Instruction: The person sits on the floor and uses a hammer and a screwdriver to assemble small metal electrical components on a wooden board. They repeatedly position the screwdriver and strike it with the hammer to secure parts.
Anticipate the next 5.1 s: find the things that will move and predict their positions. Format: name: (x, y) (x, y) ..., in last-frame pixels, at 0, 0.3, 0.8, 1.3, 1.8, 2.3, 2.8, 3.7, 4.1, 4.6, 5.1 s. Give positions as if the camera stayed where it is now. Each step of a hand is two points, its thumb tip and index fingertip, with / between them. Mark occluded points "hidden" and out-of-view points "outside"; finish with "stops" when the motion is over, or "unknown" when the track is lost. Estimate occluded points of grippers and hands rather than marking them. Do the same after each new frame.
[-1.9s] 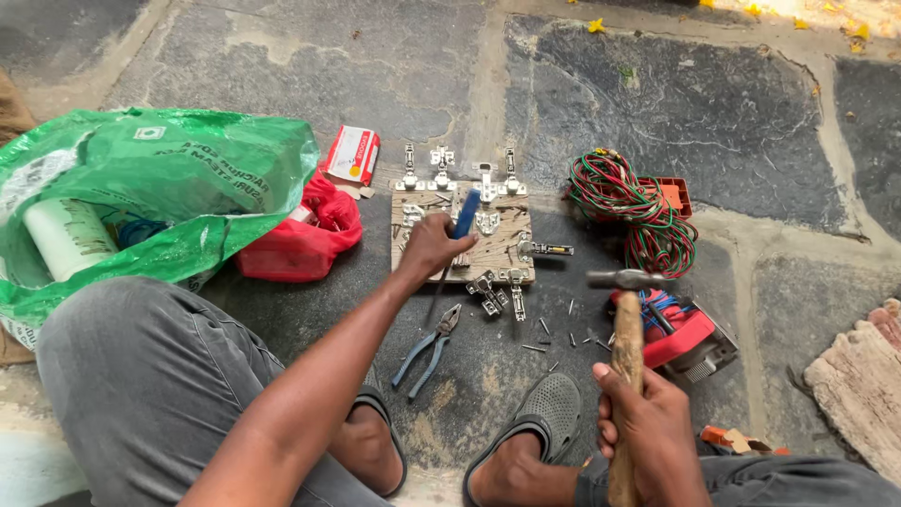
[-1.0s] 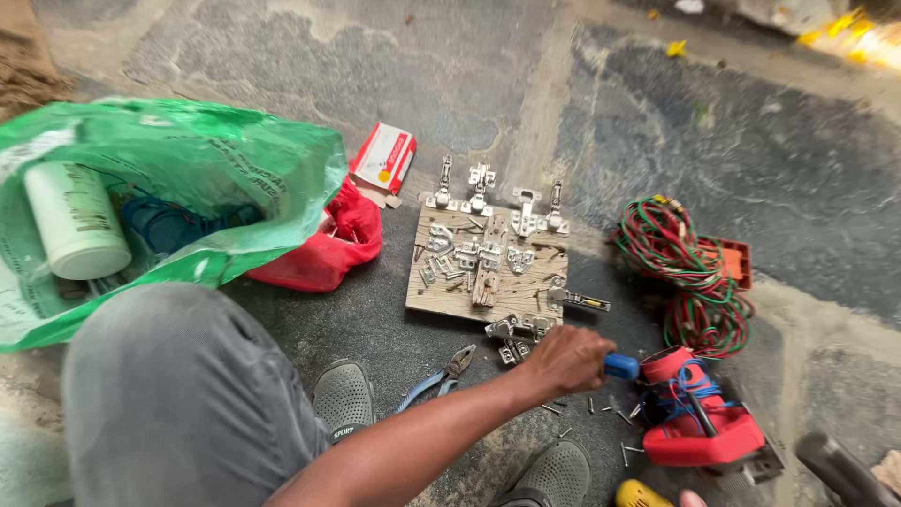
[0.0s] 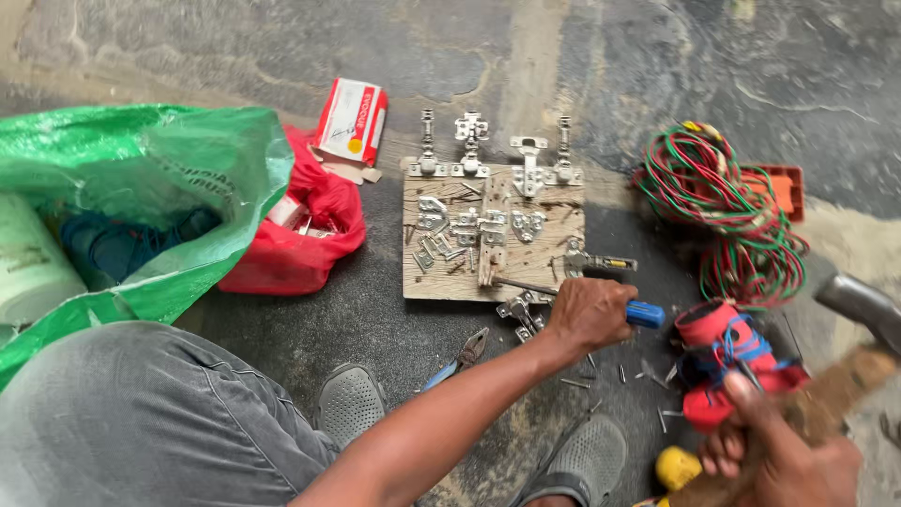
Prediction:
wooden-handled ball-peen hammer: (831, 394) (823, 395) (855, 421) (748, 384) (790, 430) (669, 395) (686, 385) (642, 398) (633, 398) stops
blue-handled screwdriver: (598, 303) (594, 312) (591, 297) (594, 296) (599, 306) (592, 302) (459, 184) (448, 229) (453, 236) (477, 245) (487, 243)
left hand: (626, 317)/(623, 308) (635, 318)/(620, 322) (628, 298)/(613, 308) (623, 298)/(616, 305) (624, 312)/(623, 308) (617, 308)/(616, 309) (478, 147)/(475, 158) (465, 219)/(447, 194) (466, 227)/(451, 212) (499, 249)/(493, 241) (506, 253)/(501, 240)
right hand: (737, 375)/(744, 411) (735, 385)/(735, 414) (803, 389)/(796, 412) (699, 385)/(710, 381) (725, 403)/(731, 411) (638, 406)/(640, 402) (652, 384)/(653, 370) (608, 405)/(612, 389) (601, 402)/(605, 384) stops

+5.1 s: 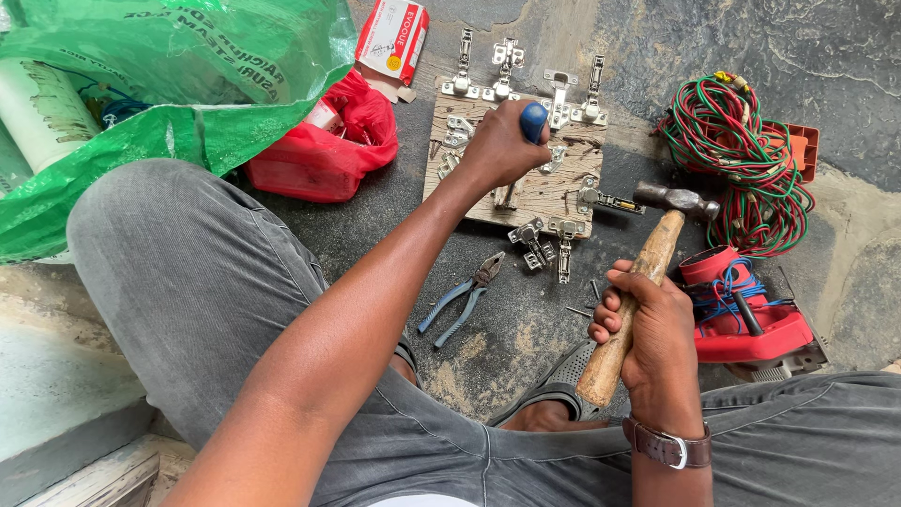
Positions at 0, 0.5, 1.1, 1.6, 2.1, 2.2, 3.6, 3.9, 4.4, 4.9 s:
wooden-handled ball-peen hammer: (646, 270) (635, 264) (660, 200) (664, 216) (703, 199) (698, 197) outside (436, 110) (424, 96) (424, 103)
blue-handled screwdriver: (527, 144) (533, 143) (546, 144) (538, 136) (481, 112) (471, 119) (468, 139) (469, 142) (460, 142) (454, 152)
left hand: (543, 155)/(541, 140) (564, 149)/(562, 142) (571, 157)/(566, 153) (564, 143)/(555, 132) (499, 105)/(486, 96) (496, 116)/(480, 106) (486, 138)/(476, 123) (484, 142)/(474, 126) (474, 149)/(463, 133) (470, 147)/(461, 138)
right hand: (617, 274)/(620, 265) (600, 279)/(606, 272) (625, 229)/(645, 239) (637, 225)/(646, 243) (669, 213)/(671, 235) (666, 214)/(670, 235) (507, 56)/outside (462, 141)/(439, 83) (434, 124)/(428, 87) (448, 130)/(442, 86)

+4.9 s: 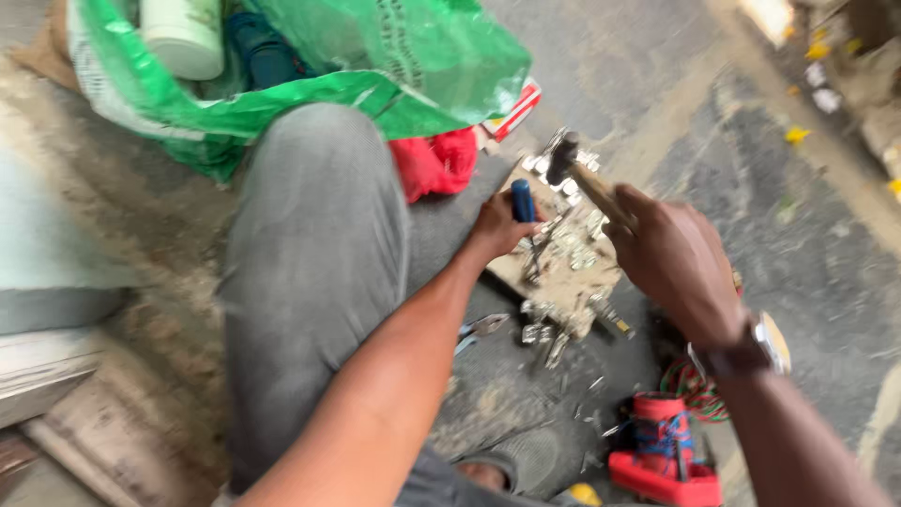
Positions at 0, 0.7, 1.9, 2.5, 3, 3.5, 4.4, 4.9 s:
wooden-handled ball-peen hammer: (595, 190) (760, 339) (666, 274) (658, 191) (630, 151) (635, 183) (797, 215) (760, 248)
blue-handled screwdriver: (527, 221) (559, 190) (557, 214) (555, 215) (533, 210) (532, 204) (588, 224) (586, 231)
left hand: (542, 225)/(539, 214) (574, 198)/(572, 175) (570, 224)/(570, 204) (564, 223)/(564, 206) (544, 217)/(542, 197) (545, 203)/(537, 192) (601, 238)/(606, 218) (602, 234)/(595, 213)
right hand: (605, 220)/(615, 187) (736, 358)/(731, 357) (655, 312)/(688, 270) (644, 240)/(672, 195) (629, 215)/(652, 174) (628, 233)/(653, 189) (767, 273)/(815, 237) (738, 293)/(772, 257)

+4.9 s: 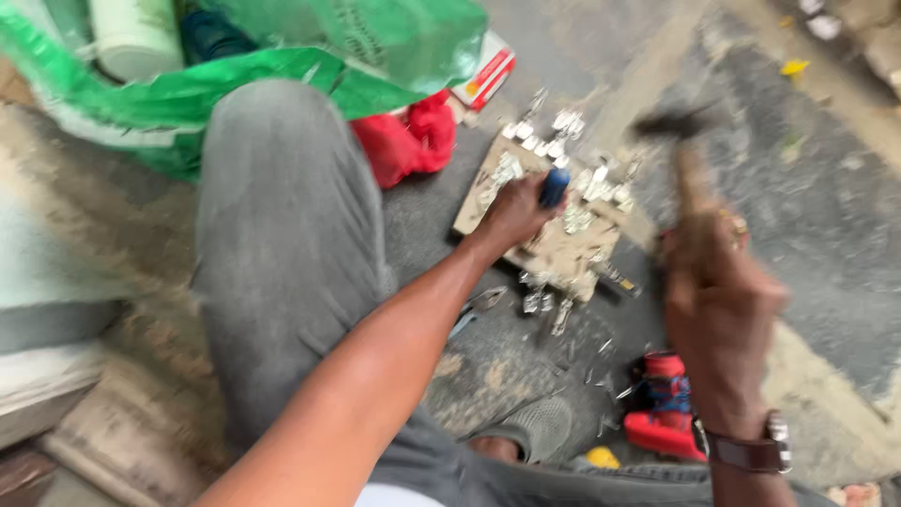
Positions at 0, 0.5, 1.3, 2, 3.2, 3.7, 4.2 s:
wooden-handled ball-peen hammer: (693, 190) (662, 206) (693, 233) (661, 156) (532, 165) (789, 323) (742, 388)
blue-handled screwdriver: (549, 201) (494, 191) (547, 190) (523, 200) (515, 209) (510, 157) (589, 184)
left hand: (565, 202)/(555, 183) (511, 181)/(499, 168) (561, 201)/(559, 185) (541, 210)/(535, 192) (525, 213)/(520, 197) (523, 145)/(513, 153) (611, 179)/(599, 169)
right hand: (676, 239)/(706, 198) (650, 250)/(681, 211) (669, 262)/(709, 222) (650, 229)/(686, 178) (553, 198)/(548, 167) (768, 345)/(756, 345) (724, 445)/(700, 469)

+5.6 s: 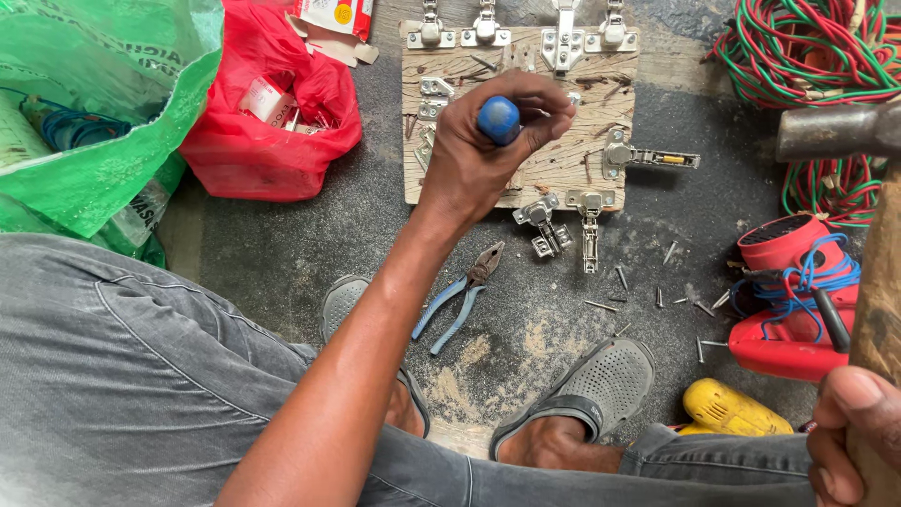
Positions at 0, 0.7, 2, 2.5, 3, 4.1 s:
wooden-handled ball-peen hammer: (880, 275) outside outside (892, 442) hidden (768, 332)
blue-handled screwdriver: (500, 130) (595, 340) (616, 252) (643, 232) (644, 209) (647, 186)
left hand: (565, 131)/(565, 111) (626, 370)/(628, 365) (645, 287)/(682, 258) (674, 273)/(678, 254) (696, 228)/(685, 219) (700, 198)/(686, 190)
right hand: (857, 386)/(835, 431) outside/(865, 390) (893, 344)/(865, 388) outside outside (738, 344)/(747, 334)

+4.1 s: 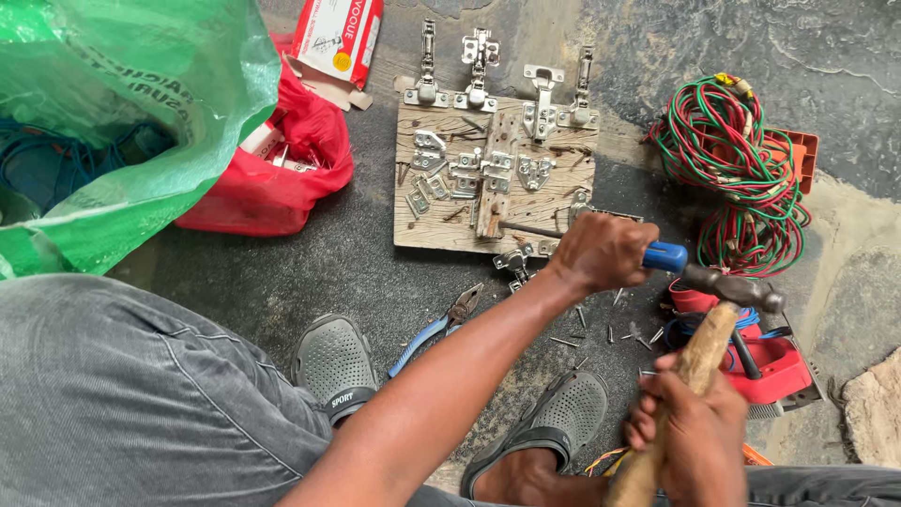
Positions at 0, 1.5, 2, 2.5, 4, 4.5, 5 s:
wooden-handled ball-peen hammer: (698, 363) (768, 354) (774, 353) (705, 397) (729, 357) (728, 352) (746, 353)
blue-handled screwdriver: (605, 244) (607, 242) (607, 258) (608, 258) (582, 260) (597, 261) (599, 256)
left hand: (646, 256)/(636, 250) (644, 246)/(642, 243) (643, 265)/(640, 262) (643, 270)/(631, 271) (616, 261)/(615, 265) (633, 268)/(630, 272) (636, 262)/(634, 262)
right hand: (680, 374)/(683, 365) (723, 347)/(734, 347) (726, 346)/(737, 334) (668, 368)/(679, 355) (694, 352)/(702, 356) (693, 349)/(699, 345) (702, 348)/(713, 343)

